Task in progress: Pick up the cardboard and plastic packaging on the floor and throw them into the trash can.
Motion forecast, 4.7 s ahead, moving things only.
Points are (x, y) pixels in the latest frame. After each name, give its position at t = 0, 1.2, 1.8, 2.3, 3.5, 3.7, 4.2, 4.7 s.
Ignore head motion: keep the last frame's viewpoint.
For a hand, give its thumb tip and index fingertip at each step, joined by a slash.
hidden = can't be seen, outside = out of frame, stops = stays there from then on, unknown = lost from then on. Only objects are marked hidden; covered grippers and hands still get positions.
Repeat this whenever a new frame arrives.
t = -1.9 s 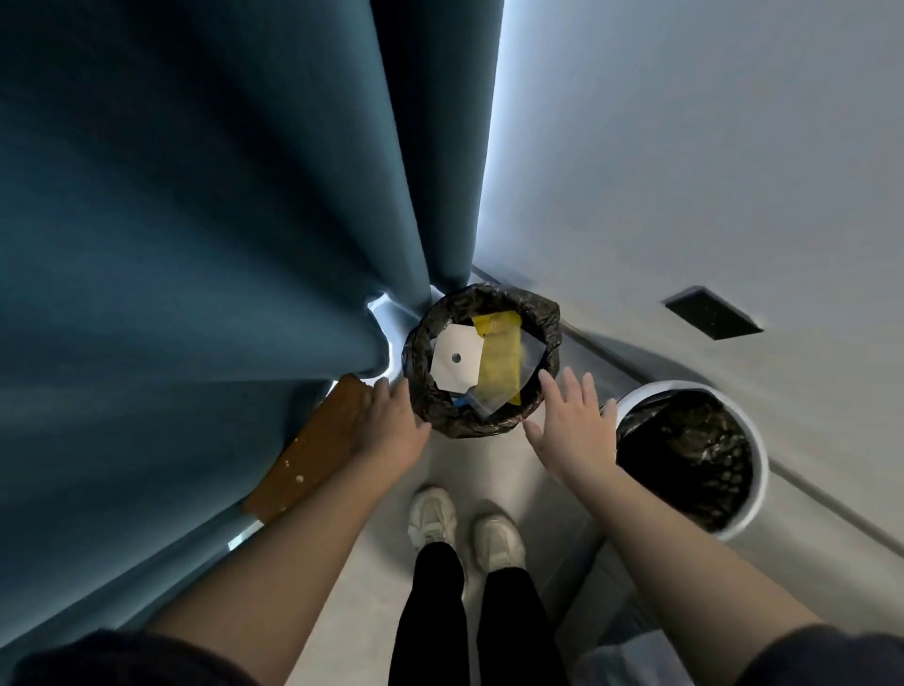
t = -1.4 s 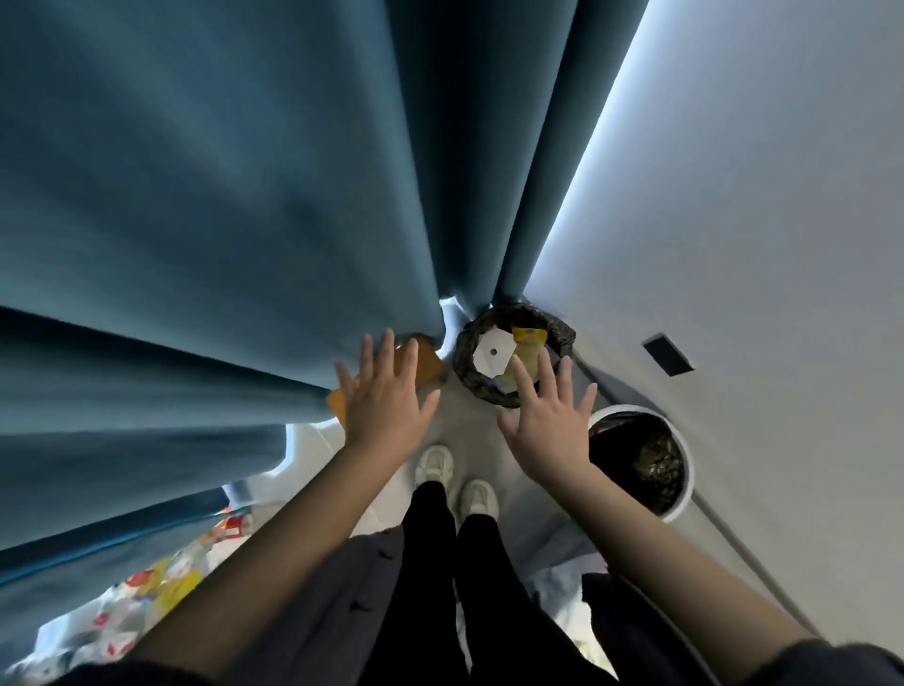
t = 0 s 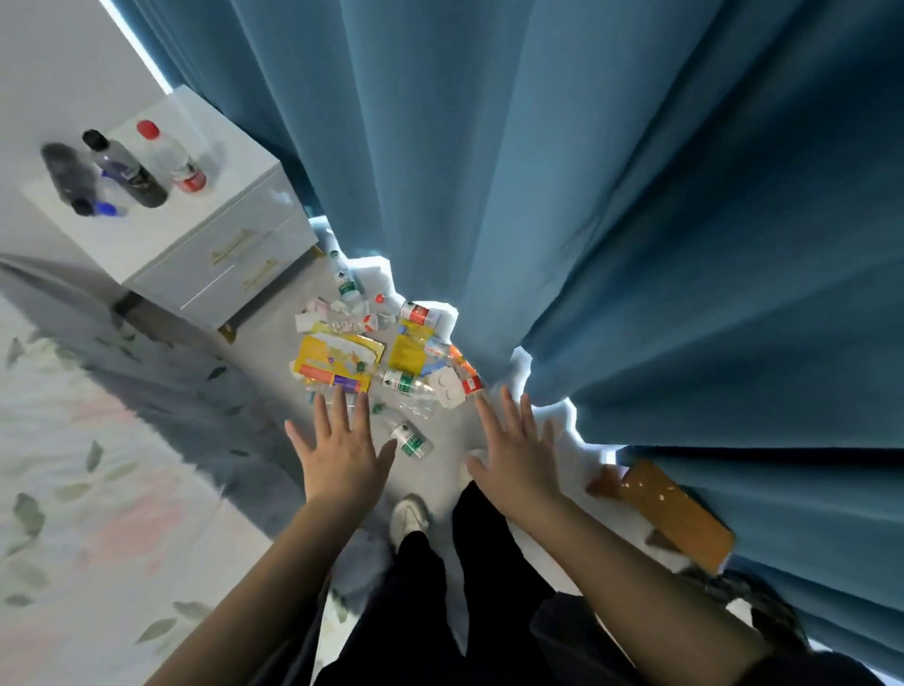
white card with two round dents: (446, 386) (446, 386) (442, 390) (436, 391) (464, 352) (516, 375) (790, 593) outside
clear plastic packaging bag: (411, 406) (411, 406) (421, 406) (411, 408) (380, 373) (417, 390) (694, 581) outside
left hand: (394, 431)/(357, 386) (420, 403)/(395, 388) (417, 400)/(395, 396) (397, 402)/(398, 405) (348, 351)/(333, 370) (387, 368)/(367, 385) (664, 542)/(628, 549) (812, 643)/(770, 633)
right hand: (471, 448)/(479, 389) (444, 393)/(427, 368) (447, 396)/(428, 372) (443, 380)/(435, 373) (491, 377)/(489, 388) (542, 414)/(537, 430) (832, 677)/outside outside

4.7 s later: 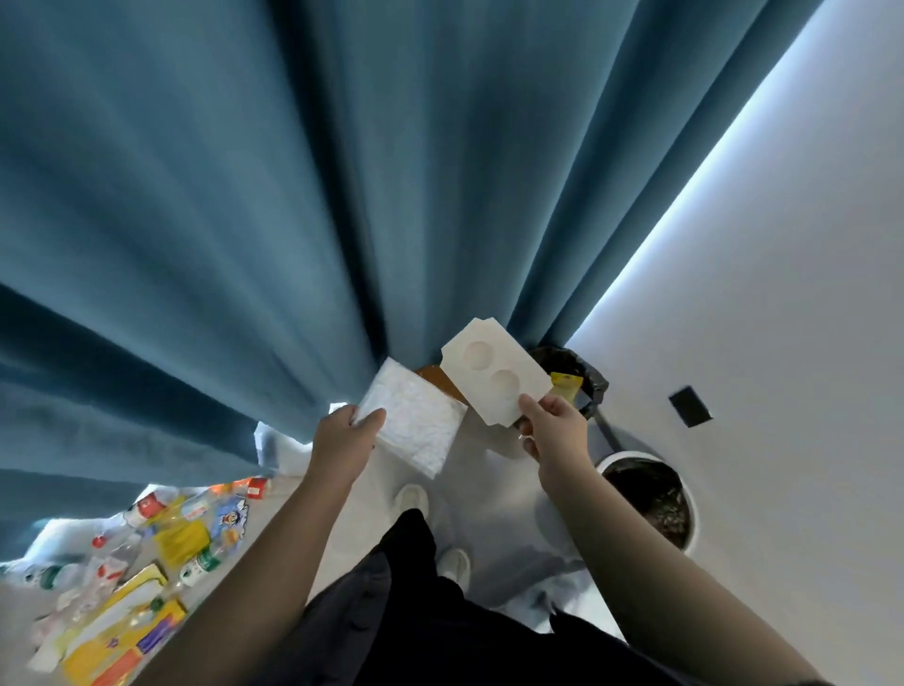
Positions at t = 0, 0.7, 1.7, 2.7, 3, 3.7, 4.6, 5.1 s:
white card with two round dents: (494, 371) (606, 362) (570, 386) (548, 382) (548, 382) (548, 382) hidden hidden
clear plastic packaging bag: (414, 416) (548, 343) (548, 381) (591, 324) hidden hidden hidden hidden
left hand: (378, 412)/(372, 432) (523, 331)/(517, 343) (529, 381)/(519, 383) (559, 342)/(536, 308) (541, 339)/(508, 304) (248, 446)/(200, 412) outside (41, 633)/outside
right hand: (524, 398)/(527, 411) (625, 379)/(624, 385) (580, 401)/(581, 400) (590, 351)/(599, 317) (562, 347)/(568, 306) (322, 378)/(326, 310) outside (98, 557)/(42, 556)

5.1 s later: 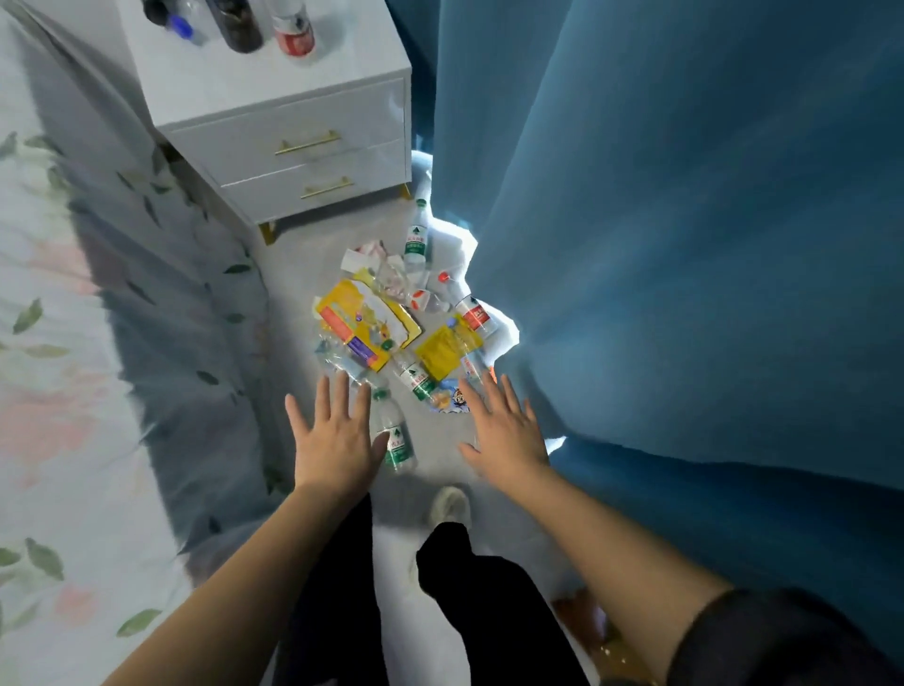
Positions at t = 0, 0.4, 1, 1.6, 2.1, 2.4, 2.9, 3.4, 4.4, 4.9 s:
yellow WAITU pouch: (444, 351) (444, 351) (444, 351) (445, 346) (416, 336) (399, 315) (451, 261) outside outside outside
blue cartoon snack bag: (451, 396) (451, 396) (451, 396) (451, 383) (447, 372) (455, 340) (581, 356) outside outside outside
left hand: (387, 423)/(362, 375) (381, 359)/(373, 331) (394, 340)/(389, 322) (424, 349)/(421, 340) (395, 343)/(396, 338) (355, 318)/(362, 316) (352, 267)/(327, 268) outside outside outside
right hand: (459, 439)/(462, 375) (456, 409)/(444, 372) (450, 398)/(441, 371) (451, 378)/(455, 375) (439, 352)/(445, 368) (451, 326)/(460, 344) (586, 332)/(585, 343) outside outside outside

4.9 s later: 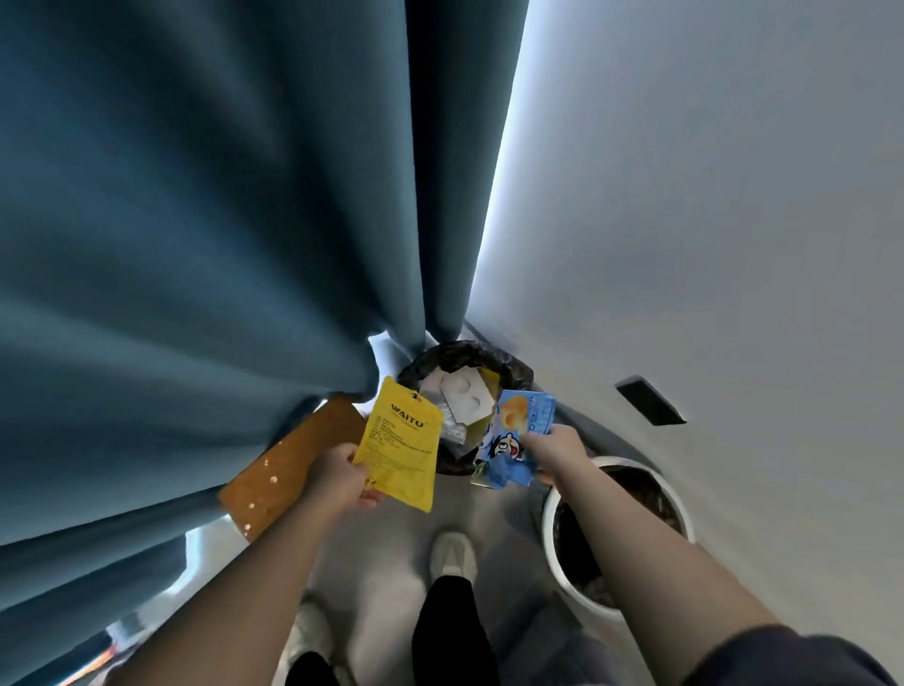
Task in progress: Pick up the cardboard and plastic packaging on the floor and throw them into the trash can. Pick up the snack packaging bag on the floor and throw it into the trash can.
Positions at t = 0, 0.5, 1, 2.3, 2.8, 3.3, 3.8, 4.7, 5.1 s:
yellow WAITU pouch: (401, 444) (437, 411) (429, 400) stops
blue cartoon snack bag: (514, 437) (491, 410) (481, 407) stops
orange and clear snack wrapper: (85, 674) (85, 674) (85, 674) (85, 674) (85, 674) (85, 674) (85, 674) (100, 661) outside
left hand: (365, 464)/(375, 463) (414, 421)/(418, 415) (381, 454)/(358, 416) unknown
right hand: (523, 440)/(518, 441) (494, 403)/(499, 403) (479, 421)/(494, 376) unknown

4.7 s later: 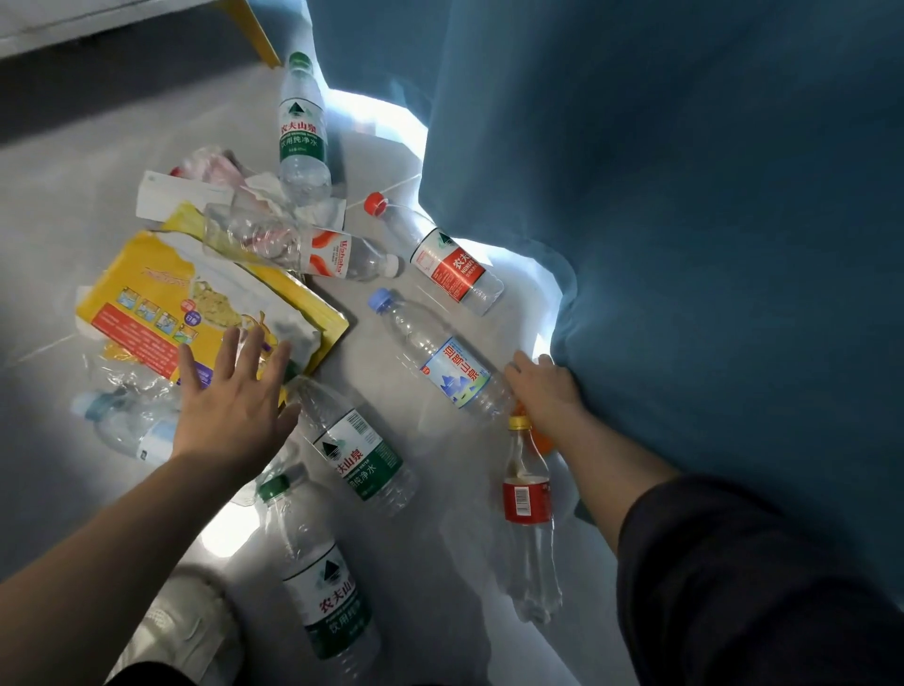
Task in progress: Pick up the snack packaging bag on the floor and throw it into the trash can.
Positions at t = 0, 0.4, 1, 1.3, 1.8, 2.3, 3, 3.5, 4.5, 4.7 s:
orange and clear snack wrapper: (534, 427) (518, 398) (393, 360) (323, 329) (310, 305) hidden hidden hidden hidden hidden
large torn yellow snack bag: (202, 308) (202, 308) (207, 322) (195, 325) (157, 310) hidden hidden hidden hidden hidden
left hand: (300, 398)/(279, 334) (287, 383)/(252, 326) (231, 376)/(186, 354) (212, 353)/(148, 349) (180, 338)/(155, 326) unknown
right hand: (517, 389)/(513, 367) (563, 368)/(535, 358) (419, 351)/(423, 323) (341, 336)/(357, 304) (329, 321)/(345, 318) unknown

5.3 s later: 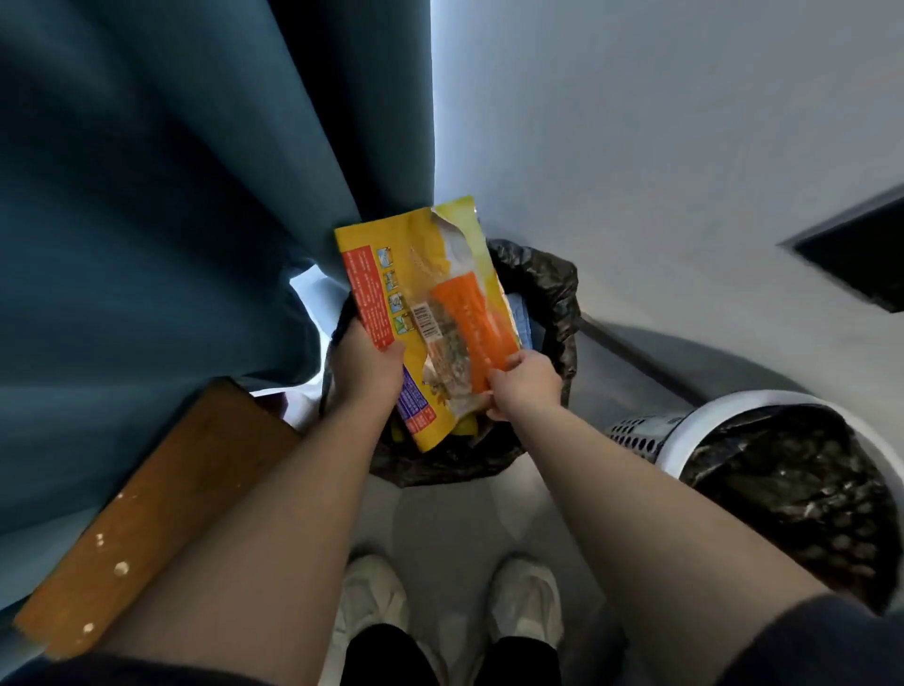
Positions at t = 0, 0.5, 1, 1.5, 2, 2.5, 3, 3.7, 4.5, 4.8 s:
black trash bag liner: (459, 365) (459, 365) (459, 365) (459, 365) (446, 356) (445, 359) (452, 359) (454, 353) (455, 343) (449, 353)
left hand: (400, 338)/(387, 322) (424, 382)/(422, 310) (419, 382)/(423, 316) (424, 430)/(409, 422) (339, 467)/(352, 472) (353, 445)/(359, 456) (383, 446)/(399, 449) (396, 444)/(407, 427) (391, 439)/(405, 429) (378, 466)/(345, 454)
right hand: (493, 371)/(495, 367) (502, 398)/(481, 351) (478, 379)/(452, 321) (458, 425)/(455, 365) (467, 463)/(451, 438) (472, 464)/(458, 435) (565, 411)/(588, 389) (550, 436)/(548, 425) (531, 441)/(512, 435) (533, 457)/(563, 440)

